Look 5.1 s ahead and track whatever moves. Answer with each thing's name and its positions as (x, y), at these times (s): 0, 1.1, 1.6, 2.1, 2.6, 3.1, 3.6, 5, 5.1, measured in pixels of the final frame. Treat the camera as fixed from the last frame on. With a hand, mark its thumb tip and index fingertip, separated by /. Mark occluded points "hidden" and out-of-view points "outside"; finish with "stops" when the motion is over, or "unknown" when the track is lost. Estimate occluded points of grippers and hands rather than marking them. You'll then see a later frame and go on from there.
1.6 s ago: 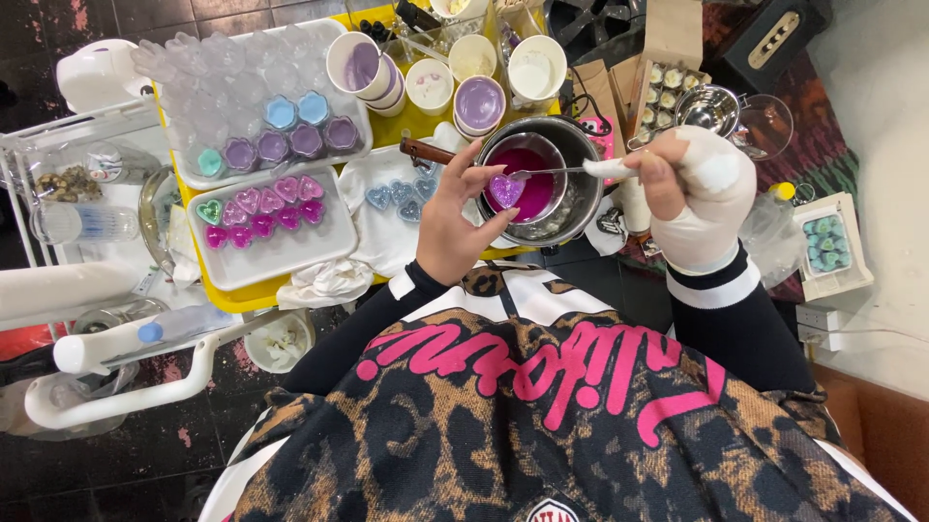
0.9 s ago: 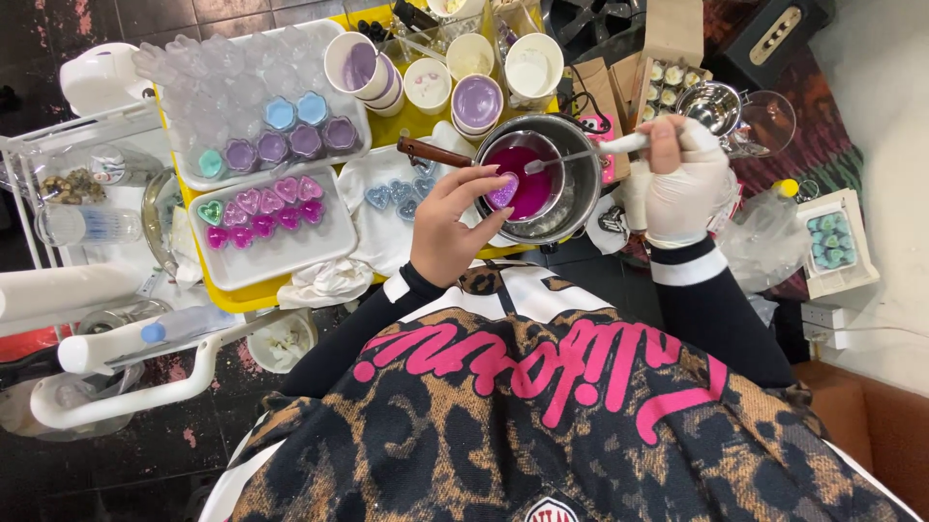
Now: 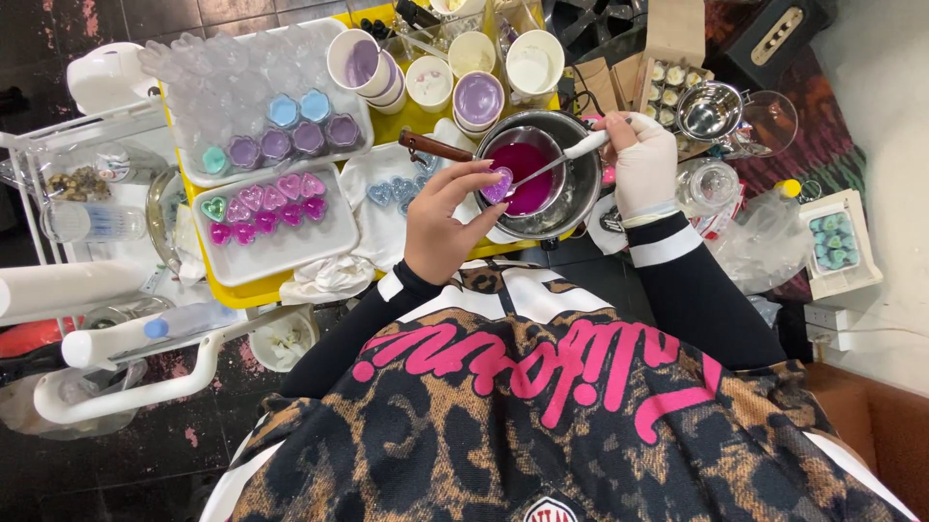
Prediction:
metal spoon with white handle: (563, 160) (598, 141) (586, 139) (570, 157) (600, 151) (559, 161) (586, 143) (565, 166) (575, 163)
left hand: (501, 209)/(495, 178) (511, 208)/(482, 141) (512, 209)/(477, 141) (511, 209)/(472, 139) stops
right hand: (612, 116)/(596, 126) (679, 91)/(663, 103) (656, 91)/(635, 105) (636, 126)/(626, 141) (674, 120)/(660, 130) (599, 115)/(586, 126) (642, 97)/(629, 111) (621, 150)/(620, 160) (638, 141)/(632, 148)

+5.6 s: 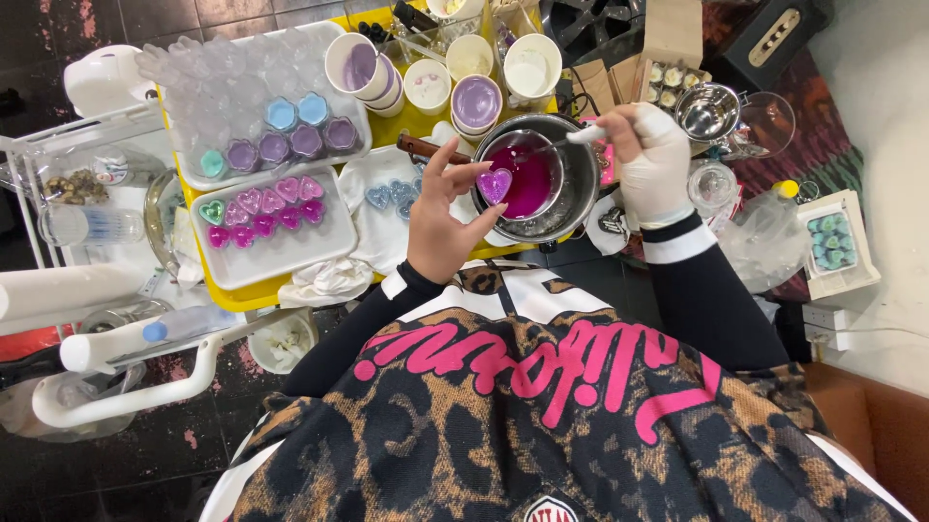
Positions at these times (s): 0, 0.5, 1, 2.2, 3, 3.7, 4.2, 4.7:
metal spoon with white handle: (568, 139) (557, 152) (595, 133) (577, 151) (589, 133) (564, 160) (599, 135) (590, 142)
right hand: (611, 115)/(603, 119) (599, 104)/(587, 117) (660, 82)/(641, 96) (641, 115)/(625, 123) (650, 104)/(634, 113) (613, 112)/(599, 121) (668, 91)/(651, 103) (668, 87)/(650, 103)

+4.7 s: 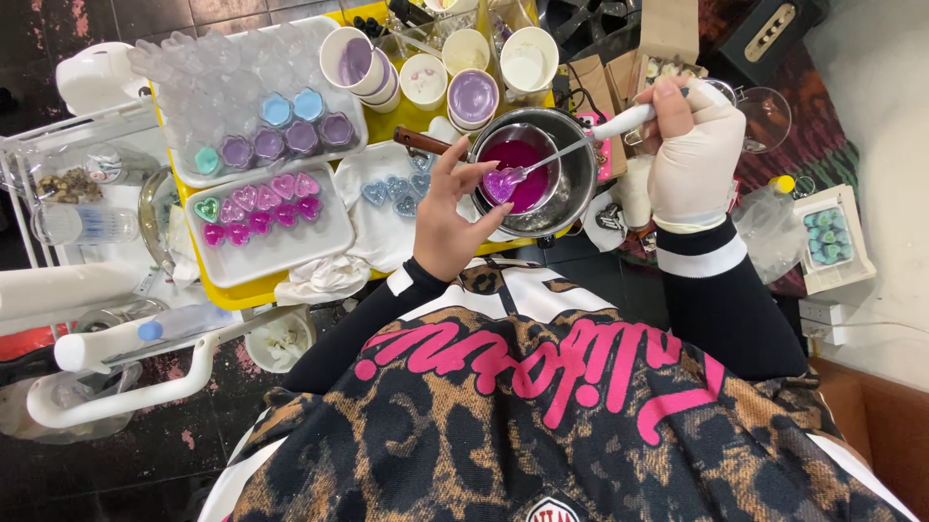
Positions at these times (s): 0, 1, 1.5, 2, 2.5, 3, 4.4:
metal spoon with white handle: (588, 138) (606, 127) (548, 144) (563, 137) (589, 128) (572, 139) (586, 124)
purple heart-shaped container: (499, 184) (496, 183) (484, 183) (482, 182) (489, 182) (493, 180) (471, 162)
left hand: (507, 206)/(463, 138) (502, 208)/(456, 138) (492, 206)/(441, 139) (491, 206)/(440, 137) (497, 205)/(451, 137) (501, 204)/(455, 135) (473, 188)/(408, 84)
right hand: (667, 81)/(648, 98) (695, 92)/(672, 107) (589, 98)/(578, 111) (615, 88)/(600, 102) (661, 71)/(641, 88) (638, 82)/(619, 102) (667, 82)/(645, 93)

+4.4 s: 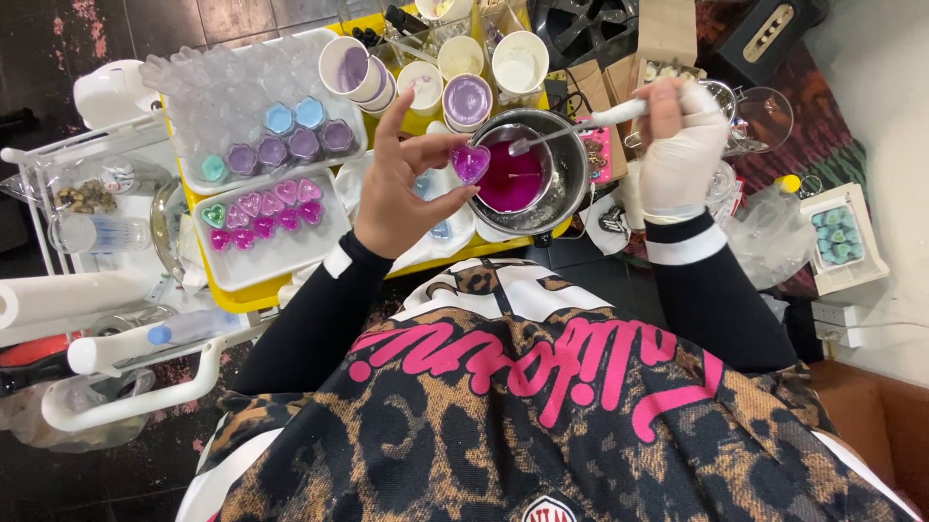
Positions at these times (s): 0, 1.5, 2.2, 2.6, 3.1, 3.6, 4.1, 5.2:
metal spoon with white handle: (584, 126) (560, 156) (592, 116) (576, 113) (567, 124) (590, 131) (566, 139) (579, 133)
left hand: (473, 190)/(408, 89) (473, 197)/(404, 96) (484, 195)/(425, 110) (487, 194)/(431, 108) (489, 195)/(431, 105) (487, 196)/(429, 107) (481, 195)/(418, 104) (479, 197)/(421, 114)
right hand: (662, 83)/(640, 95) (610, 107)/(592, 122) (675, 50)/(652, 72) (653, 43)/(632, 67) (642, 70)/(624, 91) (684, 96)/(666, 112) (618, 110)/(603, 119) (638, 80)/(622, 99)

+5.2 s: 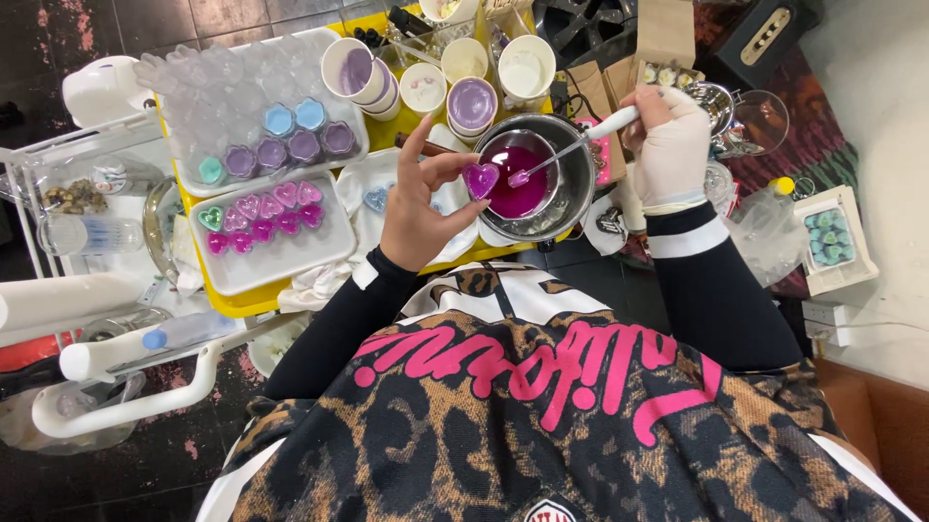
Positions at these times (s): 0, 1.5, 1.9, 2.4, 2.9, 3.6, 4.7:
metal spoon with white handle: (584, 138) (584, 151) (606, 135) (555, 158) (578, 147) (591, 143) (591, 157)
purple heart-shaped container: (480, 180) (494, 186) (491, 187) (487, 188) (487, 188) (500, 189) (497, 193)
left hand: (483, 202)/(427, 117) (499, 209)/(447, 121) (495, 211)/(441, 127) (490, 210)/(434, 129) (490, 209)/(435, 128) (503, 213)/(454, 129) (502, 217)/(451, 132)
right hand: (645, 86)/(628, 104) (661, 112)/(645, 127) (688, 94)/(668, 109) (602, 112)/(586, 124) (630, 102)/(615, 117) (671, 85)/(654, 99) (673, 120)/(655, 131)

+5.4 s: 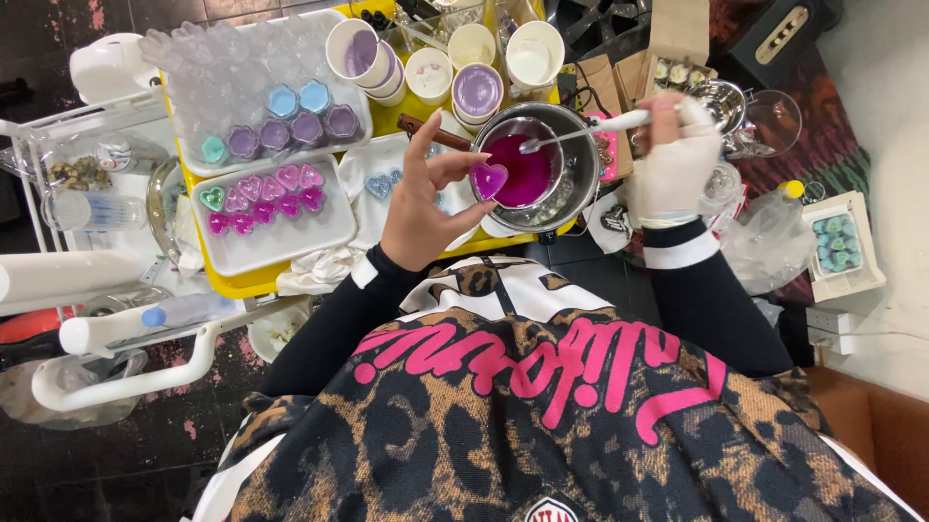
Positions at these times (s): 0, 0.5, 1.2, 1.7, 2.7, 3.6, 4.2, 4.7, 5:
metal spoon with white handle: (595, 129) (566, 150) (575, 163) (566, 161) (545, 156) stops
purple heart-shaped container: (489, 180) (486, 185) (504, 212) (486, 234) (384, 248) (306, 217) (308, 213) (303, 215) (300, 216)
left hand: (490, 203)/(436, 114) (489, 212)/(408, 108) (505, 238)/(400, 157) (489, 255)/(366, 187) (358, 290)/(229, 241) (291, 317)/(211, 313) (297, 312)/(221, 310) (303, 310)/(228, 304) (303, 307)/(230, 299)
right hand: (664, 94)/(643, 106) (604, 113)/(594, 114) (579, 172)/(573, 138) (513, 244)/(449, 223) (406, 264)/(371, 233) (325, 217)/(288, 214) (325, 210)/(299, 217) (323, 215)/(286, 212) (321, 215)/(287, 204)

